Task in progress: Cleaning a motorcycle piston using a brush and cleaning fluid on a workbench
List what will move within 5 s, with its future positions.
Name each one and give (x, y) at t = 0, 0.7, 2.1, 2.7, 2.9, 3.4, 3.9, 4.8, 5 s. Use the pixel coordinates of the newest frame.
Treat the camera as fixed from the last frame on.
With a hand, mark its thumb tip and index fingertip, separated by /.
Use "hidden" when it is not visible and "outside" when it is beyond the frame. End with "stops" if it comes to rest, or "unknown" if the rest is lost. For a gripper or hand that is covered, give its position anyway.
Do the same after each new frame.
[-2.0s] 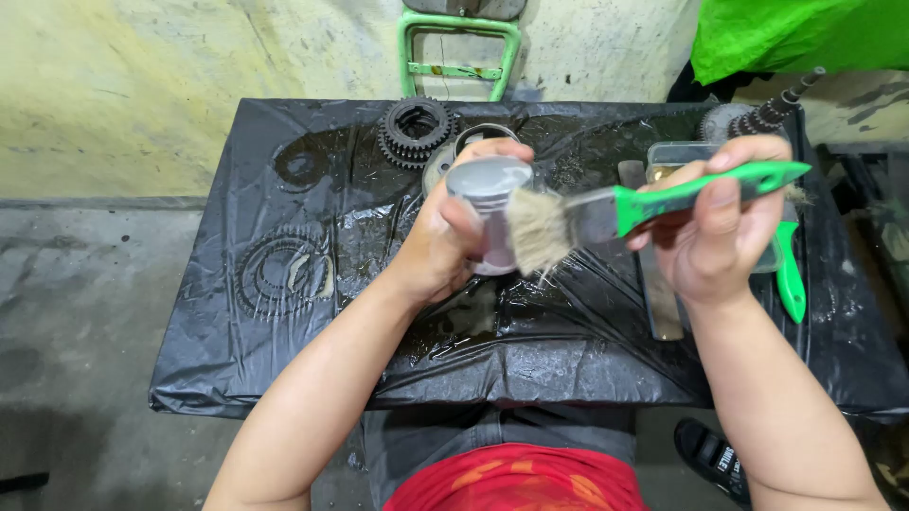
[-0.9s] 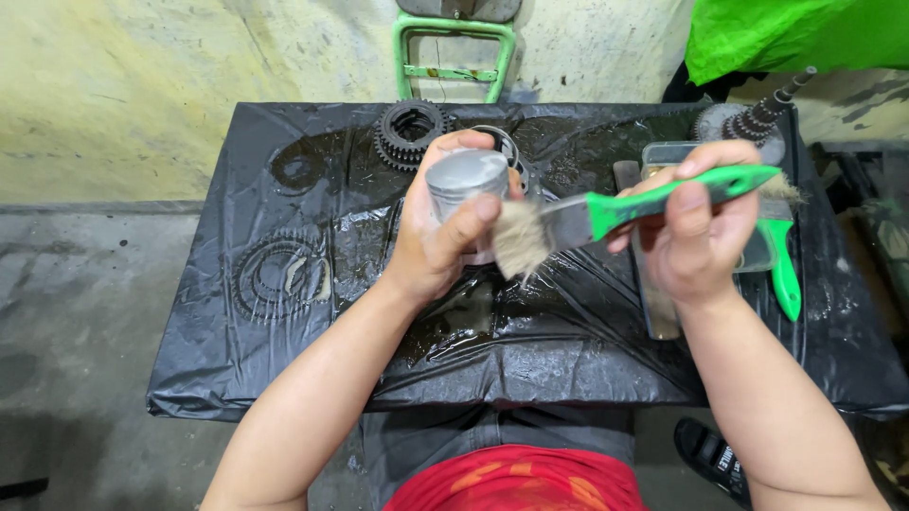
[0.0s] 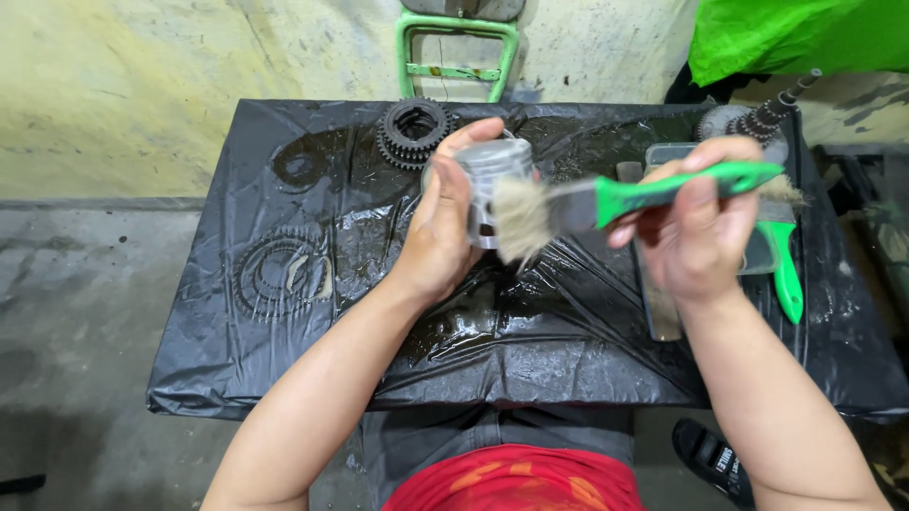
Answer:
silver metal piston: (490, 192) (498, 189) (500, 211) (496, 189) (509, 192) (508, 186) (502, 200) (504, 212) (492, 217)
green-handled paintbrush: (628, 199) (686, 162) (682, 182) (653, 192) (667, 185) (628, 213) (701, 164) (667, 192) (656, 196)
left hand: (443, 163)/(500, 130) (523, 224)/(494, 130) (486, 222)/(498, 156) (473, 175)/(498, 131) (498, 201)/(509, 134) (479, 176)/(504, 138) (521, 226)/(504, 130) (505, 229)/(511, 161) (481, 204)/(519, 148)
right hand: (697, 179)/(692, 171) (763, 151)/(756, 148) (762, 164)/(749, 159) (722, 172)/(720, 164) (739, 173)/(738, 164) (686, 195)/(692, 184) (782, 157)/(777, 155) (741, 167)/(730, 162) (724, 172)/(719, 166)

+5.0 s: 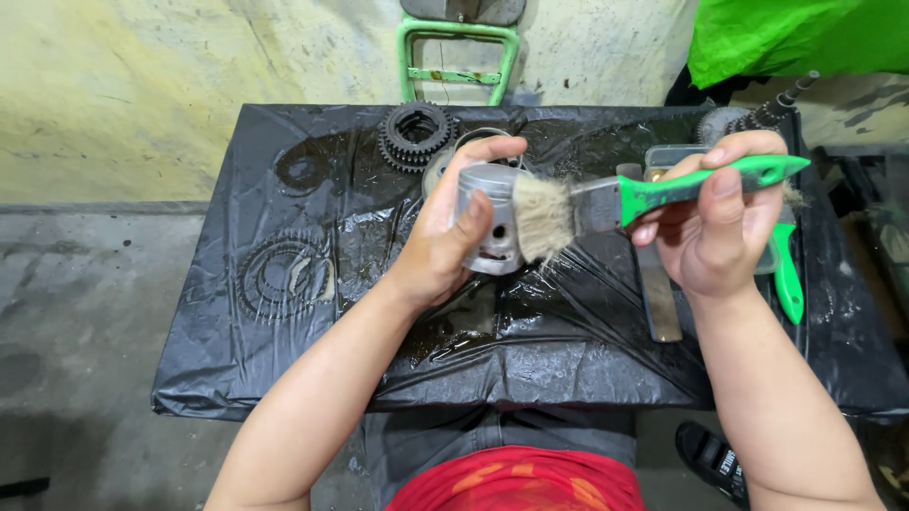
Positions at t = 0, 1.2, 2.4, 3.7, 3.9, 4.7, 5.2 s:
silver metal piston: (491, 217) (500, 211) (484, 202) (489, 212) (482, 210) (518, 222) (522, 218)
green-handled paintbrush: (653, 196) (640, 202) (634, 197) (664, 176) (633, 209) (631, 228) (629, 222)
left hand: (479, 204)/(517, 149) (477, 182)/(507, 158) (445, 196)/(495, 147) (447, 196)/(519, 164) (435, 233)/(510, 161) (536, 241)/(528, 177) (533, 231)/(528, 175)
right hand: (721, 171)/(716, 166) (708, 178)/(705, 169) (697, 191)/(676, 176) (733, 163)/(706, 160) (694, 188)/(671, 186) (681, 210)/(668, 207) (678, 201)/(663, 200)

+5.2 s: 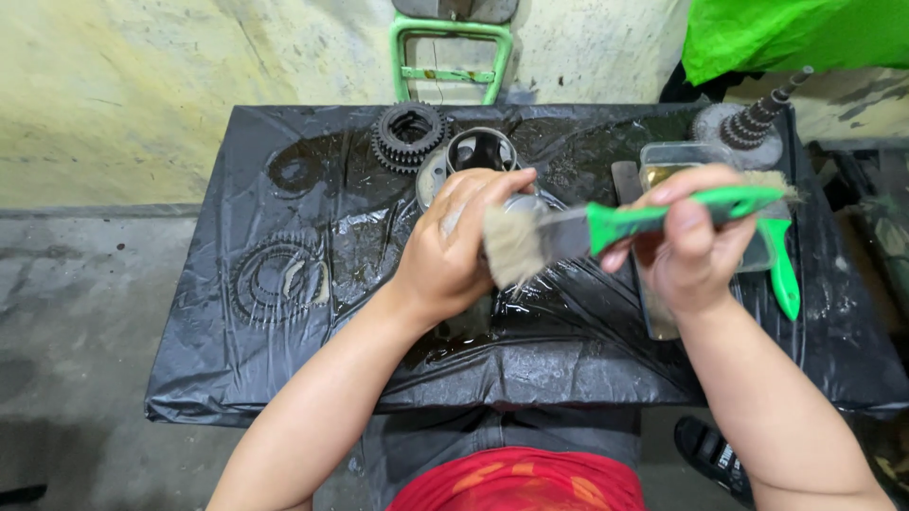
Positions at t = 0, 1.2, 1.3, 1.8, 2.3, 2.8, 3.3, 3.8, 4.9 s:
silver metal piston: (517, 220) (478, 205) (483, 201) (505, 199) (481, 203) (463, 189) (456, 216) (449, 219) (436, 216)
green-handled paintbrush: (625, 223) (618, 203) (629, 197) (625, 219) (684, 168) (727, 154) (737, 130) (732, 147) (697, 148)
left hand: (529, 233)/(523, 177) (406, 165)/(493, 143) (431, 169)/(495, 141) (468, 201)/(507, 136) (440, 204)/(504, 141) (506, 236)/(476, 135) (374, 185)/(479, 162) (363, 171)/(476, 159) (345, 165)/(460, 144)
right hand: (674, 201)/(659, 200) (686, 194)/(655, 188) (691, 184)/(672, 179) (685, 206)/(666, 196) (752, 164)/(742, 158) (801, 145)/(797, 139) (749, 101)/(767, 106) (731, 126)/(768, 142) (704, 117)/(711, 132)

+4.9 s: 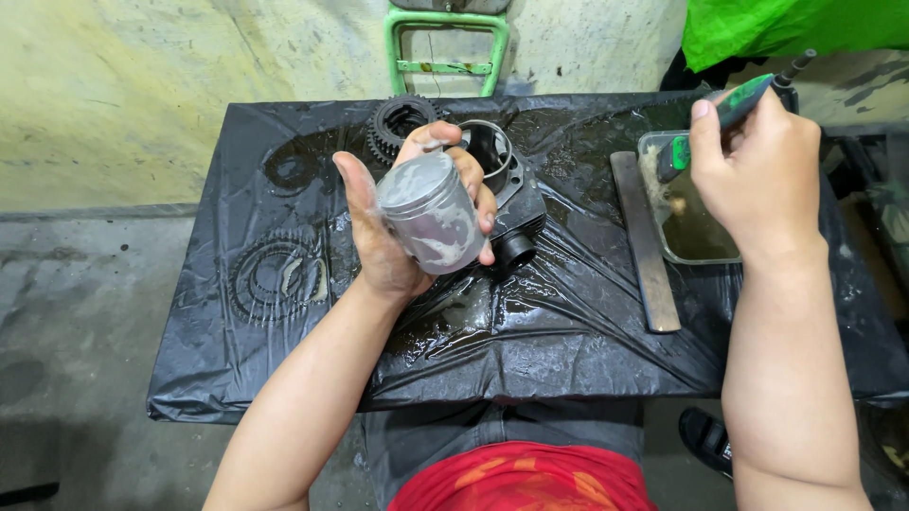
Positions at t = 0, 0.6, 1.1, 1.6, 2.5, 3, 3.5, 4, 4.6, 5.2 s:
silver metal piston: (430, 213) (433, 210) (465, 199) (478, 215) (484, 218) (512, 228) (480, 238) (473, 210) (511, 199) (473, 229)
green-handled paintbrush: (699, 138) (703, 131) (643, 198) (618, 201) (663, 178) (614, 236) (625, 212) (629, 188) (631, 206) (628, 199)
left hand: (337, 163)/(454, 139) (324, 176)/(456, 136) (395, 191)/(480, 147) (428, 214)/(513, 164) (517, 303)/(505, 164) (523, 235)/(512, 181) (522, 261)/(494, 186) (404, 202)/(489, 149) (487, 221)/(509, 141) (463, 199)/(506, 182)
right hand: (706, 105)/(713, 121) (699, 98)/(728, 124) (728, 179)/(692, 167) (675, 179)/(650, 172) (734, 156)/(698, 155) (663, 216)/(656, 207) (685, 190)/(664, 181) (686, 165)/(667, 159) (686, 185)/(665, 176) (682, 174)/(662, 171)

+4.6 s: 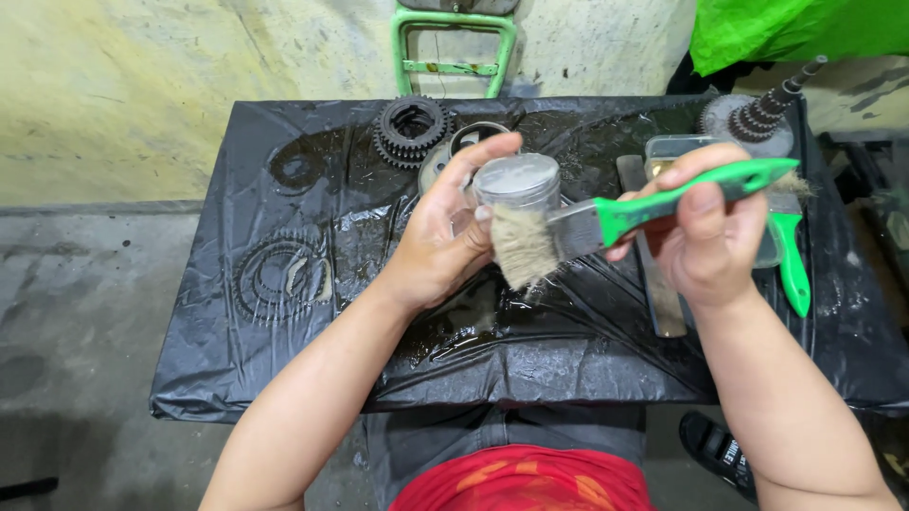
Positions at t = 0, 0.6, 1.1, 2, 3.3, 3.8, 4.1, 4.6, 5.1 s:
silver metal piston: (517, 202) (478, 231) (473, 217) (490, 216) (482, 189) (463, 201) (470, 199) (469, 221) (478, 220)
green-handled paintbrush: (636, 210) (634, 203) (622, 208) (647, 191) (677, 183) (656, 202) (654, 204) (656, 221) (611, 217)
left hand: (493, 224)/(515, 144) (469, 201)/(511, 185) (412, 200)/(499, 167) (435, 188)/(497, 155) (479, 226)/(483, 168) (493, 236)/(491, 142) (396, 180)/(520, 200) (483, 262)/(512, 187) (422, 194)/(514, 191)
right hand: (693, 190)/(671, 180) (689, 179)/(668, 175) (682, 187)/(662, 181) (707, 170)/(684, 169) (747, 150)/(716, 157) (722, 165)/(697, 170) (718, 166)/(691, 172) (728, 183)/(696, 185) (667, 201)/(650, 191)

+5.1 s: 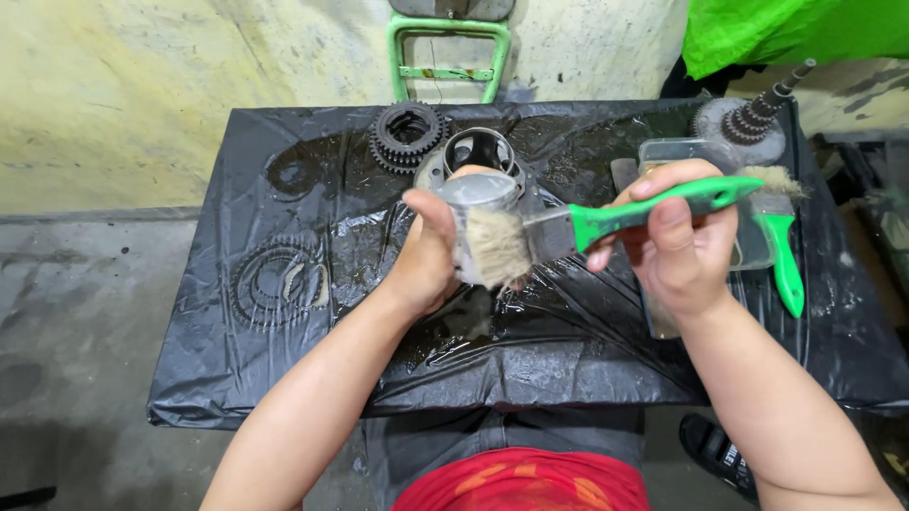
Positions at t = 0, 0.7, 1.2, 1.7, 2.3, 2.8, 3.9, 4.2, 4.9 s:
silver metal piston: (476, 224) (485, 216) (495, 218) (495, 225) (478, 225) (479, 225) (488, 211) (470, 203) (506, 250)
green-handled paintbrush: (608, 220) (587, 236) (592, 239) (633, 212) (676, 184) (637, 200) (643, 202) (680, 169) (641, 202)
left hand: (421, 198)/(511, 195) (436, 191)/(503, 171) (444, 187)/(507, 165) (471, 204)/(510, 165) (432, 197)/(502, 153) (439, 177)/(496, 162) (475, 196)/(489, 151) (517, 251)/(479, 156) (533, 267)/(536, 196)
right hand: (663, 204)/(647, 194) (635, 214)/(620, 208) (638, 225)/(627, 213) (692, 191)/(673, 186) (748, 153)/(717, 160) (703, 183)/(677, 175) (694, 178)/(673, 180) (756, 147)/(719, 152) (696, 167)/(675, 171)

